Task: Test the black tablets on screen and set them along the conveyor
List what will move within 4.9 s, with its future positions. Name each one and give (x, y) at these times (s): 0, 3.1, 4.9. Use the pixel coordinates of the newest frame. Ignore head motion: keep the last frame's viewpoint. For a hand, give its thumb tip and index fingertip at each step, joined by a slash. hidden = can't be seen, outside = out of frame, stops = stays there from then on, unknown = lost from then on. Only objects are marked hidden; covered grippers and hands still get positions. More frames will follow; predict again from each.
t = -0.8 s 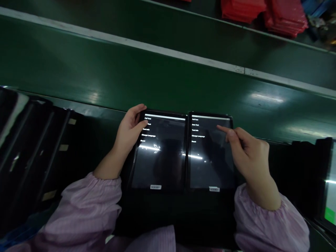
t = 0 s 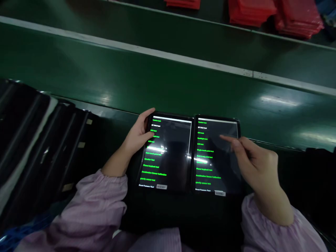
left hand: (153, 133)/(154, 109) (135, 159)/(136, 148) (179, 133)/(179, 112)
right hand: (232, 139)/(221, 144) (272, 195)/(267, 178) unknown

